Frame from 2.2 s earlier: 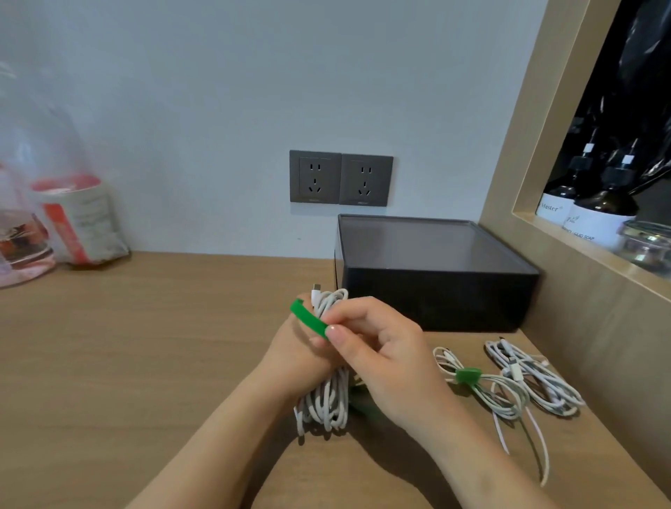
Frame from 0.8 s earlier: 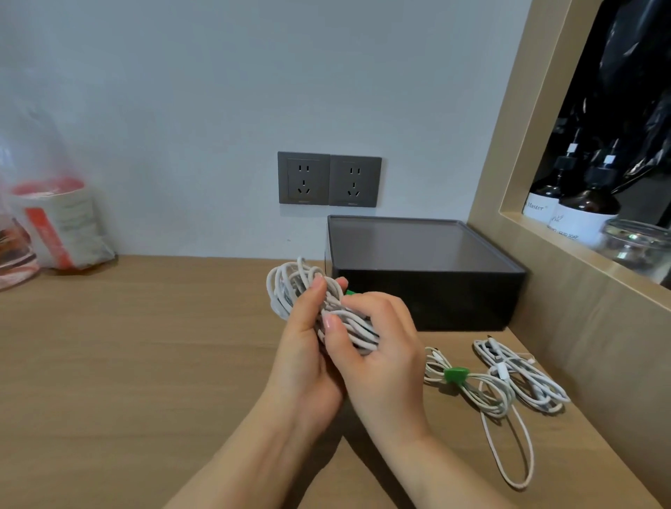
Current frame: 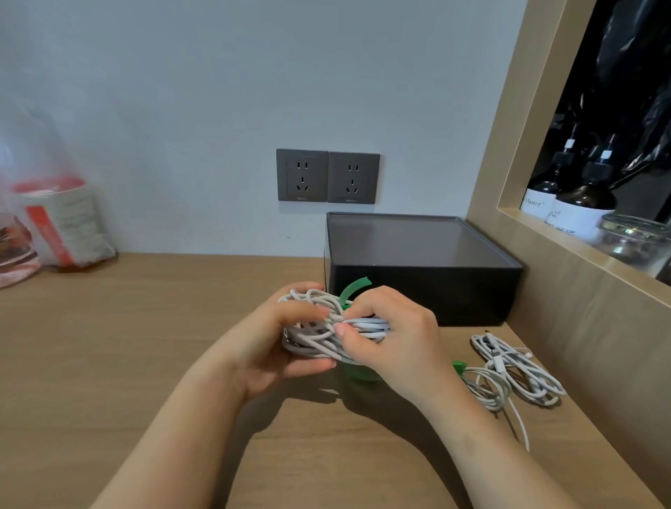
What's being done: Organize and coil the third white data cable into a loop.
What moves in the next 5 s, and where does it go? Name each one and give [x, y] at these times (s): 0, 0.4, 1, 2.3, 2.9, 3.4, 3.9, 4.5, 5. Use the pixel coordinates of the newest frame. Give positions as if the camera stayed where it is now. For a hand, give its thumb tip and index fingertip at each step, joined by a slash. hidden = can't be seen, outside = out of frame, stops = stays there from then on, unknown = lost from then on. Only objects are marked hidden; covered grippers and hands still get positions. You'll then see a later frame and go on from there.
large coiled white cable: [331, 327] [334, 334] [319, 300] [331, 287] [299, 278] [345, 307] [355, 346] stops
green velcro strap: [352, 291] [350, 294] [473, 293] [326, 280] [303, 318] [332, 294] [345, 320] [343, 324] [348, 328]
left hand: [330, 314]/[337, 291] [329, 301]/[328, 309] [289, 283]/[292, 275] [299, 272]/[309, 260] [261, 274]/[265, 260] [315, 269]/[326, 270] [338, 298]/[350, 299] [335, 297]/[347, 300] [341, 297]/[350, 300]
right hand: [333, 322]/[337, 319] [333, 321]/[338, 319] [490, 255]/[506, 240] [327, 307]/[318, 285] [305, 336]/[299, 336] [337, 319]/[322, 323] [381, 282]/[347, 317] [359, 305]/[340, 314] [357, 307]/[345, 304]

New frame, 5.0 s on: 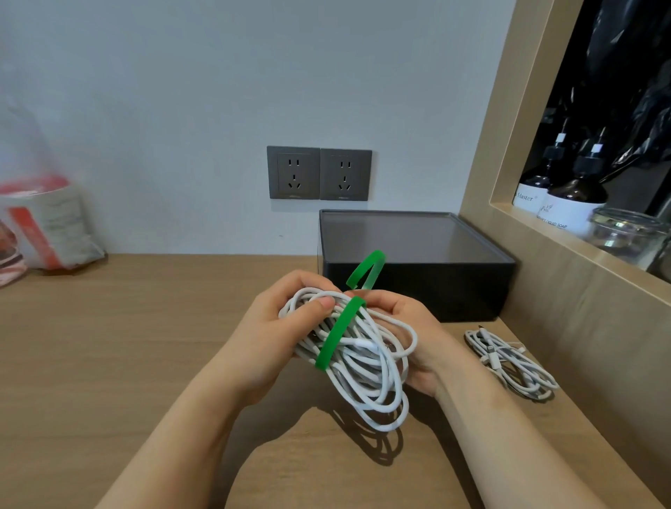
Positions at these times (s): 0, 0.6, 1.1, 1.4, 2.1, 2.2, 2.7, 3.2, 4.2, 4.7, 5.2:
large coiled white cable: [351, 348] [354, 354] [354, 354] [354, 357] [357, 373] [358, 372] [347, 363] [345, 358] [342, 349] [348, 322] [324, 326]
green velcro strap: [341, 326] [345, 334] [346, 337] [347, 341] [350, 362] [351, 360] [341, 349] [336, 348] [340, 332] [365, 308] [328, 311]
left hand: [333, 296]/[342, 298] [337, 306]/[346, 306] [339, 304]/[343, 306] [340, 310]/[340, 305] [364, 333]/[346, 326] [371, 335]/[348, 326] [351, 324]/[334, 320] [344, 318]/[328, 317] [344, 316]/[321, 289] [361, 303]/[355, 284] [331, 291]/[323, 282]
right hand: [349, 305]/[338, 303] [360, 296]/[334, 315] [348, 303]/[334, 321] [343, 314]/[334, 319] [341, 329]/[340, 326] [340, 331]/[339, 323] [345, 315]/[347, 307] [342, 313]/[341, 298] [337, 314]/[340, 297] [355, 297]/[343, 293] [330, 303]/[318, 304]

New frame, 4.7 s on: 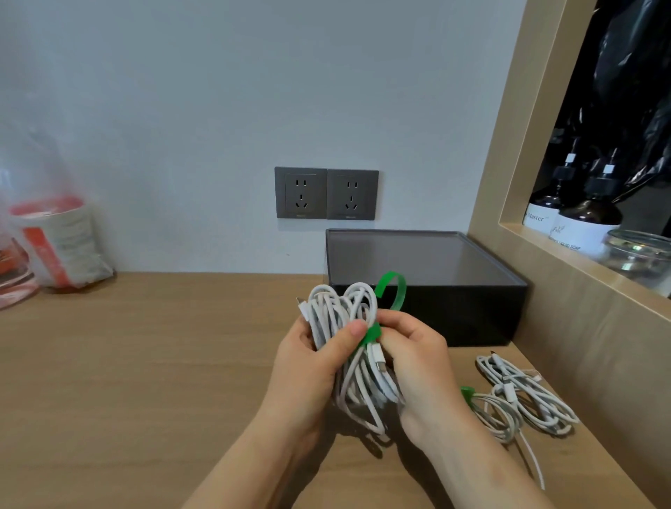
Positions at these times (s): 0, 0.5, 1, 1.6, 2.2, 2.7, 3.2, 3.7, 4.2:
large coiled white cable: [354, 348] [329, 352] [327, 354] [325, 357] [316, 347] [339, 342] [342, 352] [333, 346] [345, 344]
green velcro strap: [371, 334] [334, 337] [354, 328] [377, 321] [353, 332] [354, 337] [356, 344] [355, 338] [350, 349]
left hand: [367, 329]/[361, 308] [337, 316]/[329, 305] [348, 336]/[327, 305] [343, 348]/[318, 312] [305, 289]/[271, 294] [340, 324]/[339, 294] [356, 325]/[363, 310] [339, 314]/[317, 297] [331, 304]/[342, 295]
right hand: [361, 321]/[349, 317] [335, 328]/[323, 329] [353, 321]/[337, 312] [365, 317]/[399, 271] [335, 330]/[356, 293] [368, 319]/[379, 283] [364, 319]/[427, 262] [366, 310]/[411, 250] [362, 314]/[397, 256]

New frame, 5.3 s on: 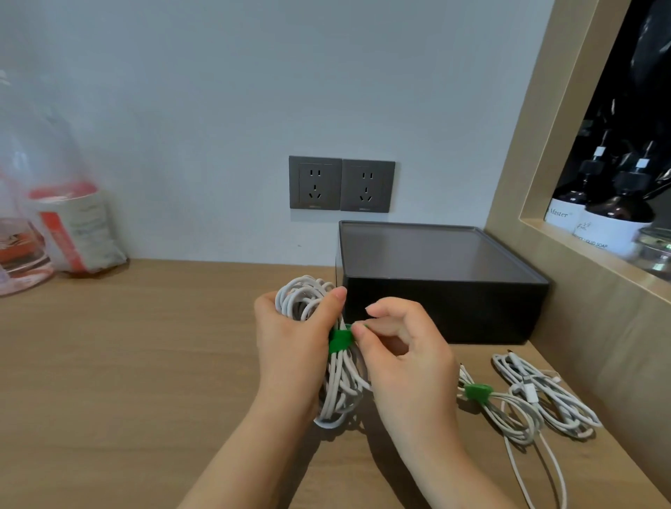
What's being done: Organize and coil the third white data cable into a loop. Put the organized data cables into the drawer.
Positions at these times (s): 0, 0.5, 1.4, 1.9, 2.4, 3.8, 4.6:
large coiled white cable: [333, 346] [326, 348] [365, 353] [387, 382] [408, 394] [396, 388] [396, 388]
green velcro strap: [341, 339] [329, 347] [370, 335] [394, 365] [406, 370] [390, 376] [390, 376]
small white cable with green tie: [495, 403] [495, 403] [495, 403] [490, 404] [445, 381] stops
white cable with white tie: [546, 395] [546, 395] [546, 395] [546, 395] [488, 373] hidden hidden
left hand: [341, 284]/[304, 284] [315, 287]/[279, 285] [355, 326]/[353, 294] [393, 364]/[375, 332] [428, 363]/[413, 323] [305, 262]/[323, 260] [346, 255]/[342, 269]
right hand: [347, 327]/[356, 315] [319, 332]/[313, 318] [379, 327]/[385, 336] [483, 398]/[469, 358] [517, 351]/[497, 321] [386, 252]/[370, 245] [361, 247]/[358, 247]

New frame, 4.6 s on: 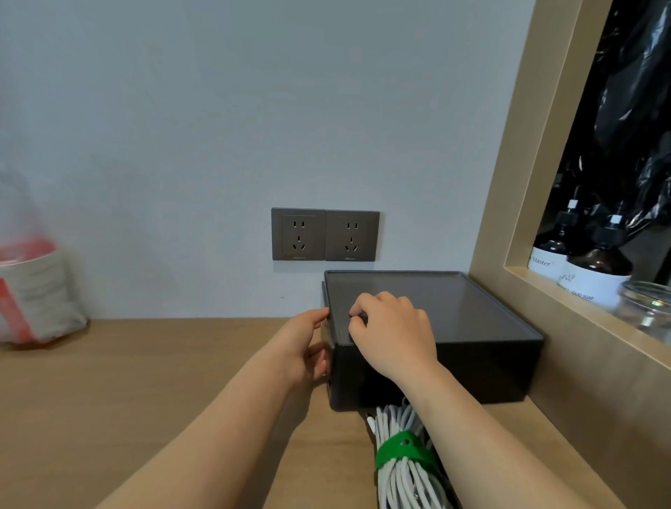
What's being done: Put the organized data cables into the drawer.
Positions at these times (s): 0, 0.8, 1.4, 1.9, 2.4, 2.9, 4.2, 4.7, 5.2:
large coiled white cable: [406, 462] [406, 462] [406, 462] [406, 462] [406, 462] [379, 435] [318, 318] [323, 320] [324, 312]
green velcro strap: [404, 449] [404, 449] [404, 449] [404, 449] [404, 449] [380, 433] [320, 310] [323, 315] [324, 315]
dark gray drawer: [327, 338] [299, 343] [263, 342] [263, 341] [253, 343] stops
left hand: [335, 312]/[330, 325] [277, 310]/[273, 321] [213, 313]/[213, 328] [209, 328]/[205, 317] [324, 356]/[329, 346] [421, 479]/[370, 419] [316, 318]/[314, 308] [313, 332]/[328, 307] [359, 339]/[371, 337]
right hand: [352, 307]/[348, 304] [323, 311]/[321, 290] [325, 310]/[324, 290] [319, 310]/[324, 291] [380, 337]/[367, 322] [429, 441]/[408, 415] [357, 300]/[350, 274] [361, 301]/[353, 275] [433, 357]/[415, 343]

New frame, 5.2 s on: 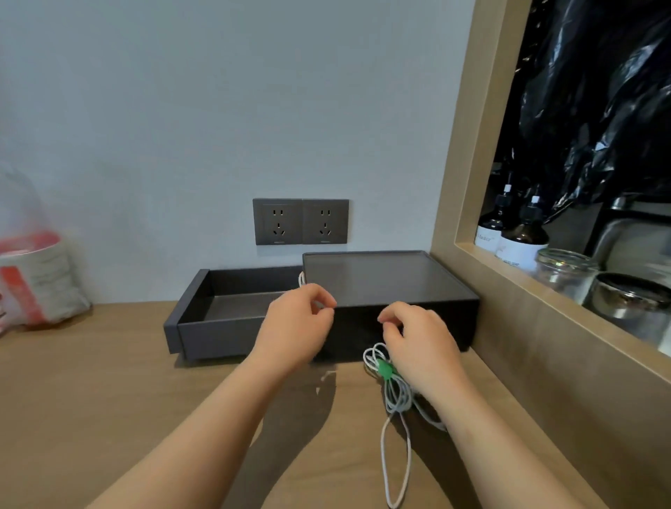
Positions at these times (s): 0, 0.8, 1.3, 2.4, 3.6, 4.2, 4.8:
small white cable with green tie: [390, 378] [380, 384] [309, 339] [279, 294] hidden hidden [276, 294]
white cable with white tie: [432, 416] [411, 382] [365, 356] [320, 281] [242, 295] [241, 310] [249, 309]
left hand: [327, 302]/[337, 300] [387, 374]/[374, 368] [321, 335]/[298, 321] [280, 280]/[286, 282] [220, 285]/[226, 278] [197, 291]/[196, 276] [206, 302]/[211, 298]
right hand: [387, 314]/[375, 305] [404, 375]/[409, 363] [353, 354]/[357, 329] [317, 274]/[321, 265] [233, 292]/[243, 289] [252, 277]/[253, 282] [326, 270]/[318, 279]

